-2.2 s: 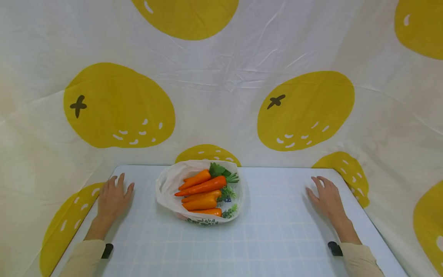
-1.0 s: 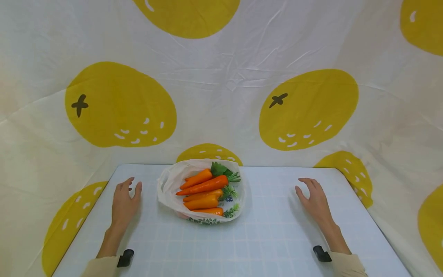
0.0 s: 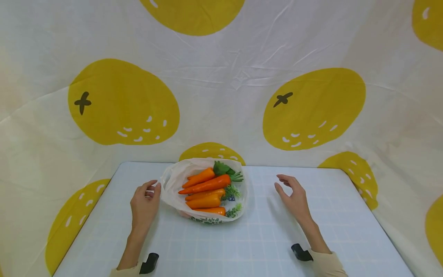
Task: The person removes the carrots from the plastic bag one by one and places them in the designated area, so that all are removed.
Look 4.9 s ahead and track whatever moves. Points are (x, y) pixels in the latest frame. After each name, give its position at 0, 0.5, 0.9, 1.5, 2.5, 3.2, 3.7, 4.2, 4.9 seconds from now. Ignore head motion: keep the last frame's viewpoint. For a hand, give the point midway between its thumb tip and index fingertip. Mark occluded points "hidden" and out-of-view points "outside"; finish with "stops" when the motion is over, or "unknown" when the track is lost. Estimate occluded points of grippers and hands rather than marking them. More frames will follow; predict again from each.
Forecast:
red-orange carrot with green stalks: (210, 184) (210, 184) (210, 184) (210, 184) (210, 184) (208, 184) (208, 177) (218, 167) (234, 158)
left hand: (155, 184) (163, 192) (168, 198) (173, 201) (172, 204) stops
right hand: (277, 181) (262, 180) (250, 180) (229, 182) (209, 188) (205, 187) (208, 181) (215, 171) (232, 155)

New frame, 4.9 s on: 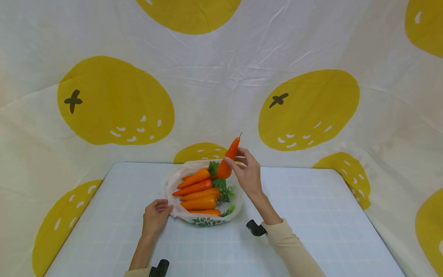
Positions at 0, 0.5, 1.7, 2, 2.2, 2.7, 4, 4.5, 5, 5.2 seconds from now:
red-orange carrot with green stalks: (229, 159) (245, 157) (264, 169) (265, 172) (263, 175) (258, 182) (252, 185) stops
right hand: (228, 156) (248, 153) (269, 163) (270, 166) (268, 169) (260, 175) (252, 180) (256, 179) (252, 175) (245, 174)

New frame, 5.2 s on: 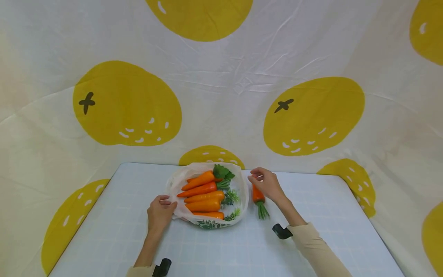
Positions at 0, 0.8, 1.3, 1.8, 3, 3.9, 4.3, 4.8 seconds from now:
plump orange carrot with feathery leaves: (206, 206) (206, 206) (206, 206) (206, 206) (201, 201) (220, 175) (236, 167) (255, 162)
left hand: (170, 202) (188, 213) (187, 220) (186, 219) (181, 224) stops
right hand: (250, 177) (222, 188) (211, 196) (203, 200) (203, 204) (219, 180) (235, 169) (255, 163)

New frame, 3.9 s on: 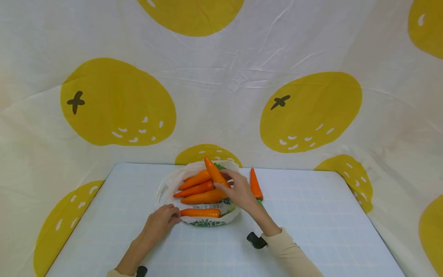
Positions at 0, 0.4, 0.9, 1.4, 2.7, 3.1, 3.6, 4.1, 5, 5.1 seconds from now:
plump orange carrot with feathery leaves: (217, 175) (232, 166) (252, 161) (266, 165) (273, 180) (269, 185) (266, 188) stops
right hand: (215, 180) (231, 168) (252, 161) (268, 164) (277, 178) (272, 183) (267, 185) (266, 185) (268, 181) (267, 180)

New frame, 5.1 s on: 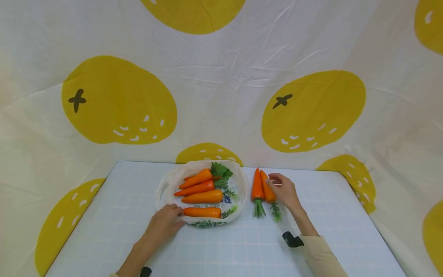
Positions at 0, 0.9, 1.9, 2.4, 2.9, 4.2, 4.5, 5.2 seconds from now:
slender orange carrot with feathery leaves: (204, 212) (204, 212) (202, 214) (199, 213) (199, 212) (216, 181) (224, 175) (247, 164)
left hand: (181, 224) (198, 226) (196, 234) (184, 227) (182, 227) (169, 202) stops
right hand: (268, 179) (232, 181) (195, 206) (187, 211) (193, 217) (212, 179) (223, 171) (249, 161)

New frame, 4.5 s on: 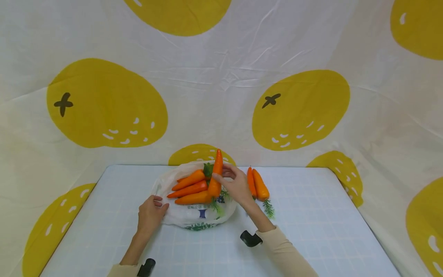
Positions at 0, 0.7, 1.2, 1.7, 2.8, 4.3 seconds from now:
slender orange carrot with feathery leaves: (217, 175) (239, 164) (255, 163) (267, 168) (274, 182) (270, 187)
right hand: (216, 171) (241, 160) (258, 160) (270, 164) (275, 177) (274, 180)

